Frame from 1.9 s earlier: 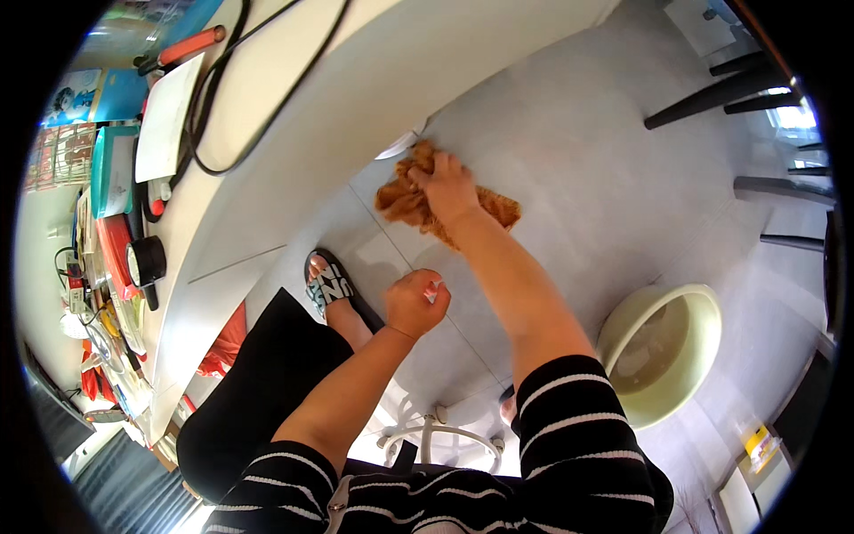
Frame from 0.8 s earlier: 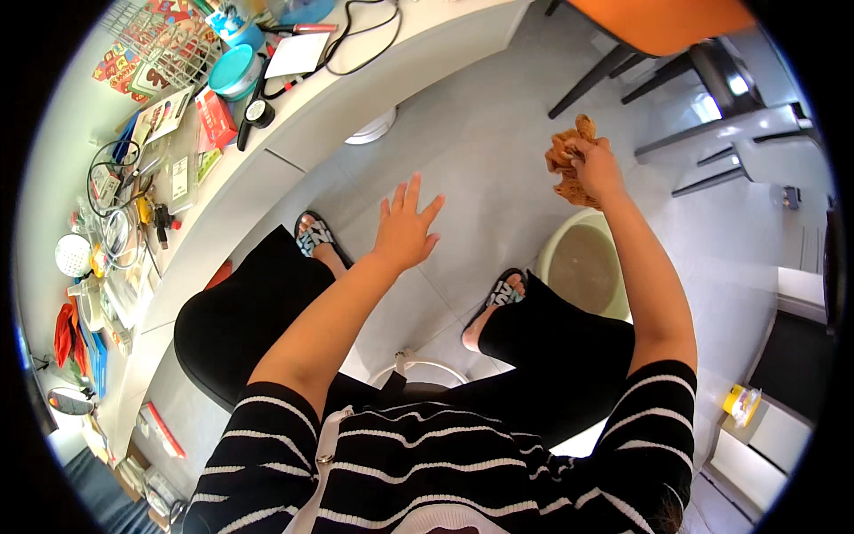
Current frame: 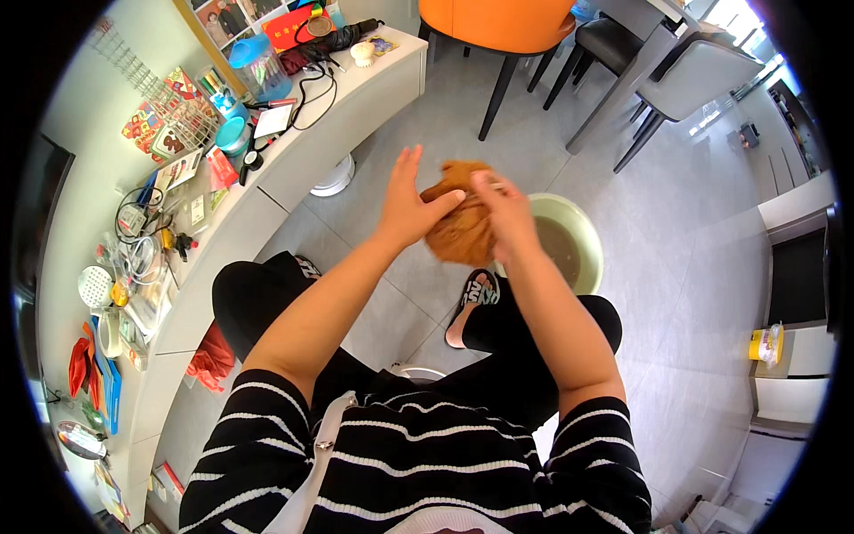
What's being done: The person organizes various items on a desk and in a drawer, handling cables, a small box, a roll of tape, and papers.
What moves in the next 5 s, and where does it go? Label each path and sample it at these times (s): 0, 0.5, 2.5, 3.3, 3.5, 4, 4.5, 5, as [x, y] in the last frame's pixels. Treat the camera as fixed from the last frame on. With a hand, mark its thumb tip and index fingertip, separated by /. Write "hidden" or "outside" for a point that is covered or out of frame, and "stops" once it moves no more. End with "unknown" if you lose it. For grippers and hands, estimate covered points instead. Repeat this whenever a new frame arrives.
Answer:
brown cleaning cloth: [460, 216] [454, 231] hidden hidden hidden [444, 145] [444, 145] hidden
short thin black USB cable: [316, 103] [316, 103] [316, 103] [327, 121] [324, 126] [318, 121] [297, 112] [278, 96]
left hand: [455, 193]/[416, 148] [434, 228]/[423, 194] [354, 141]/[344, 128] [324, 124]/[315, 124] [327, 120]/[329, 128] [312, 116]/[317, 111] [310, 125]/[317, 123] [295, 112]/[304, 105]
right hand: [479, 172]/[475, 171] [447, 207]/[444, 197] [381, 74]/[401, 88] [353, 112]/[358, 111] [338, 126]/[344, 122] [354, 133]/[359, 128] [341, 91]/[336, 94] [294, 112]/[307, 100]

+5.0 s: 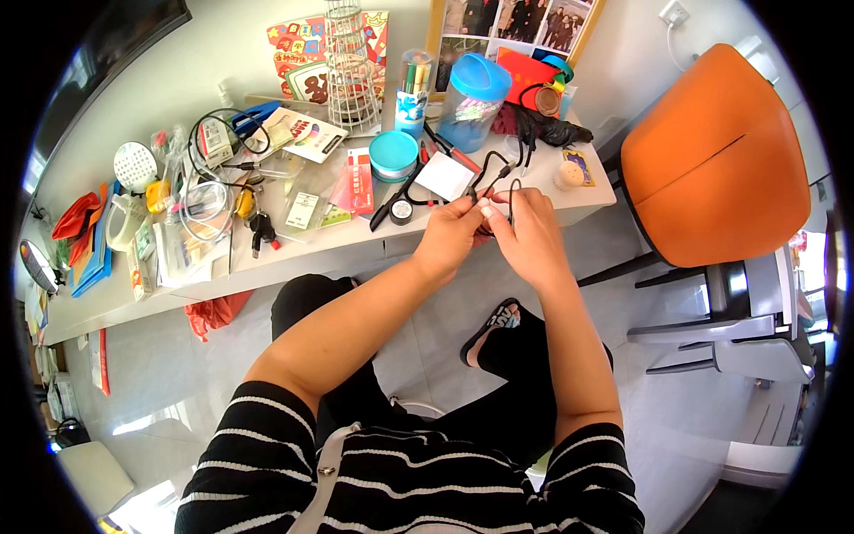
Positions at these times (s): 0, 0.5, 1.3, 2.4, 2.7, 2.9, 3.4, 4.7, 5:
short thin black USB cable: [499, 200] [488, 198] [503, 190] [479, 253] [469, 269] [453, 267] [412, 262] [337, 304] [326, 285]
thick black cable: [227, 142] [227, 142] [227, 142] [227, 142] [227, 142] [245, 132] [217, 97] [291, 294] [300, 247]
left hand: [486, 203]/[495, 198] [480, 182]/[496, 193] [513, 200]/[524, 194] [465, 296]/[443, 219] [400, 268]/[372, 200] [225, 122]/[223, 107] [190, 89]/[191, 83] [216, 306]/[225, 284] [319, 324]/[314, 292]
right hand: [488, 211]/[506, 202] [503, 206]/[497, 188] [503, 213]/[504, 194] [478, 247]/[453, 238] [488, 243]/[466, 229] [463, 245]/[451, 234] [414, 247]/[402, 243] [309, 257]/[310, 262] [307, 276]/[302, 258]

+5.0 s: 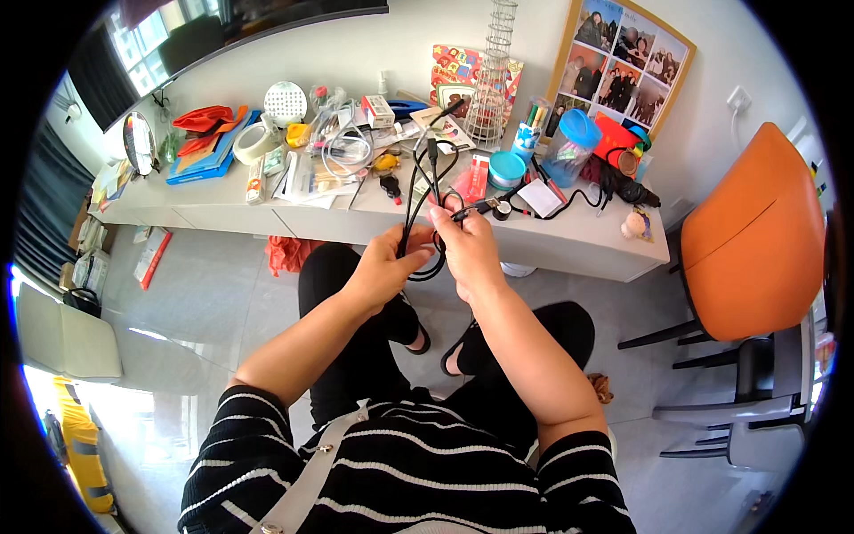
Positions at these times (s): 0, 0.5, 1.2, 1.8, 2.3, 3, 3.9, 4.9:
short thin black USB cable: [444, 220] [403, 180] [283, 154] [294, 153] [304, 147] [320, 141] [297, 146] [325, 157]
thick black cable: [424, 200] [399, 149] [278, 135] [285, 134] [294, 131] [307, 116] [279, 129] [316, 132]
coiled pale grey cable: [347, 150] [347, 150] [362, 159] [376, 99] [388, 86] [333, 124] [330, 140] [342, 143]
bent metal holder with round blue disc: hidden hidden hidden hidden hidden hidden [336, 132] [363, 86]
left hand: [426, 249]/[428, 229] [409, 190]/[407, 183] [298, 157]/[297, 158] [307, 160]/[304, 161] [316, 155]/[313, 156] [338, 134]/[326, 126] [306, 127]/[298, 124] [342, 145]/[329, 144]
right hand: [437, 205]/[432, 198] [392, 169]/[389, 167] [356, 119]/[364, 118] [381, 56]/[386, 61] [403, 60]/[401, 59] [335, 103]/[330, 103] [379, 151]/[379, 154] [376, 126]/[375, 128]

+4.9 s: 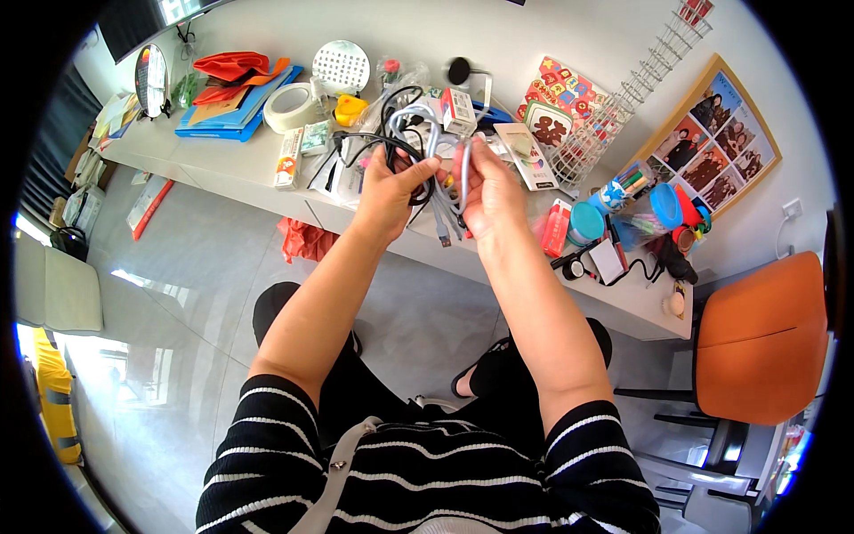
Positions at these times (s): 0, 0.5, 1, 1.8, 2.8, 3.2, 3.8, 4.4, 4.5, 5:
short thin black USB cable: [404, 167] [391, 155] [386, 157] [371, 150] [375, 213] [409, 233] [439, 234] [450, 247] [446, 252] [383, 241]
thick black cable: [394, 127] [382, 122] [376, 122] [358, 133] [373, 159] [422, 168] [469, 201] [463, 221] [444, 229] [389, 207]
coiled pale grey cable: [430, 154] [420, 148] [415, 149] [404, 153] [395, 198] [429, 216] [448, 236] [466, 238] [462, 233] [386, 233]
bent metal holder with round blue disc: [475, 88] [433, 116] [485, 134] [430, 153] [419, 175] [436, 203] [497, 290] [531, 285] [522, 275] [461, 234]
left hand: [433, 160]/[412, 150] [429, 165]/[404, 152] [426, 159]/[401, 147] [404, 161]/[377, 142] [403, 231]/[390, 189] [450, 281]/[440, 212] [473, 270]/[472, 212] [477, 284]/[473, 218] [474, 286]/[473, 223] [413, 266]/[408, 217]
right hand: [477, 145]/[472, 144] [454, 153]/[455, 152] [501, 125]/[489, 123] [447, 153]/[448, 147] [469, 166]/[426, 164] [497, 185]/[464, 185] [620, 245]/[623, 238] [496, 272]/[499, 252] [497, 259]/[492, 254] [424, 254]/[433, 233]

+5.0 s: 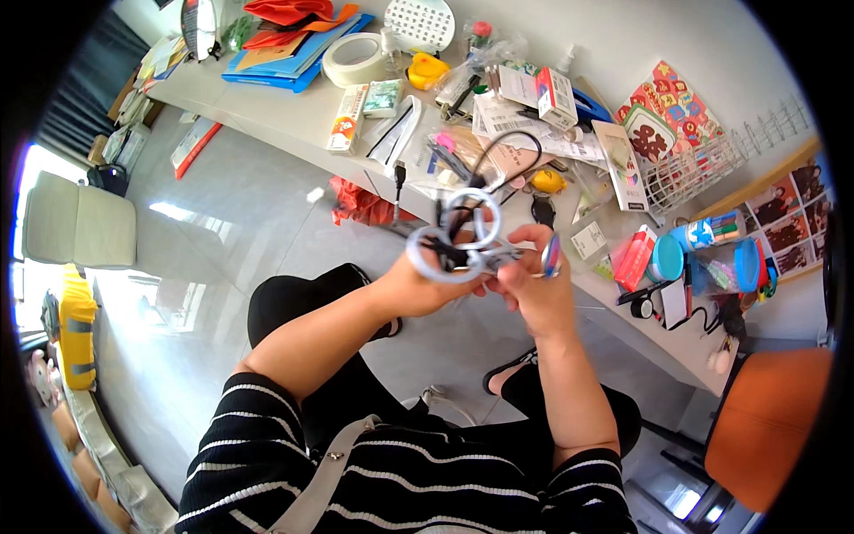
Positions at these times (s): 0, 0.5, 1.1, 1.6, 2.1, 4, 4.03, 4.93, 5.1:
short thin black USB cable: [451, 247] [272, 216] [216, 224] [209, 234] [206, 237] [278, 164] [283, 167] [258, 170] [258, 170]
thick black cable: [464, 207] [266, 186] [205, 206] [199, 224] [202, 223] [267, 156] [274, 158] [261, 168] [261, 168]
coiled pale grey cable: [456, 238] [293, 198] [222, 199] [208, 216] [209, 217] [282, 170] [286, 172] [274, 172] [274, 172]
bent metal holder with round blue disc: [544, 258] [341, 158] [226, 118] [217, 157] [220, 165] hidden hidden hidden hidden
wide empty desk drawer: [447, 224] [489, 245] [462, 289] [472, 234] stops
desk drawer holding a red packet: [300, 150] [300, 150] [300, 150] [300, 150] [309, 168] [244, 211] stops
left hand: [483, 286]/[485, 222] [323, 198]/[319, 165] [233, 190]/[234, 169] [221, 206]/[217, 195] [221, 209]/[219, 202] [278, 160]/[260, 139] [284, 169]/[271, 149] [356, 124]/[353, 115] [425, 116]/[423, 109]
right hand: [498, 275]/[511, 246] [486, 249]/[492, 241] [453, 303]/[462, 288] [382, 219]/[383, 216] [349, 195]/[357, 179] [434, 308]/[430, 301] [434, 309]/[430, 302] [425, 258]/[421, 248] [407, 234]/[404, 223]

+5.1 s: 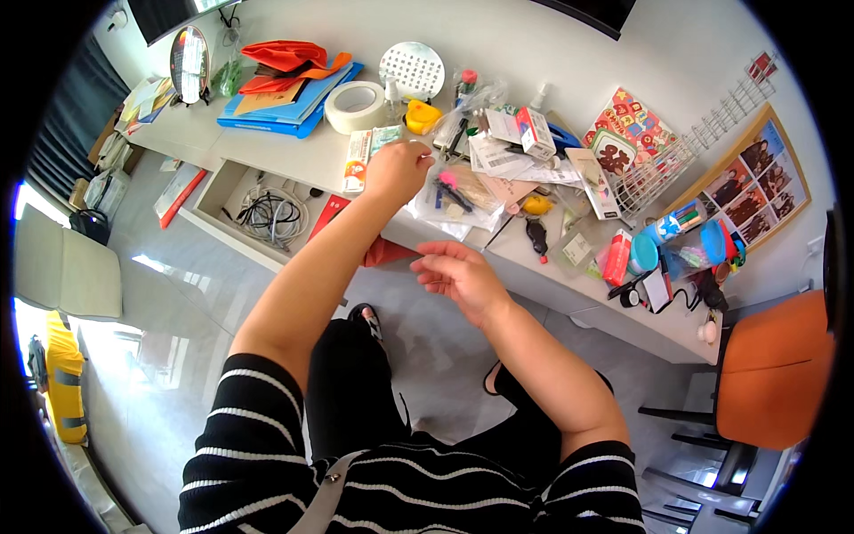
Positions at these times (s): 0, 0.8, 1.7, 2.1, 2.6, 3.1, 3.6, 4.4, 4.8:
knotted cream cord: [430, 163] [465, 180] [412, 219] [401, 246] [526, 353] [508, 364] [400, 296] [363, 273] [292, 221]
left hand: [428, 158]/[424, 152] [455, 157]/[458, 162] [392, 198]/[399, 205] [384, 223]/[396, 228] [512, 315]/[521, 323] [485, 326]/[493, 332] [381, 272]/[394, 280] [354, 260]/[361, 264] [291, 216]/[289, 219]
right hand: [429, 260]/[422, 253] [496, 190]/[483, 181] [448, 218]/[439, 210] [454, 289]/[443, 284] [540, 389]/[533, 366] [537, 408]/[530, 400] [484, 411]/[489, 369] [443, 342]/[457, 307] [398, 342]/[397, 340]

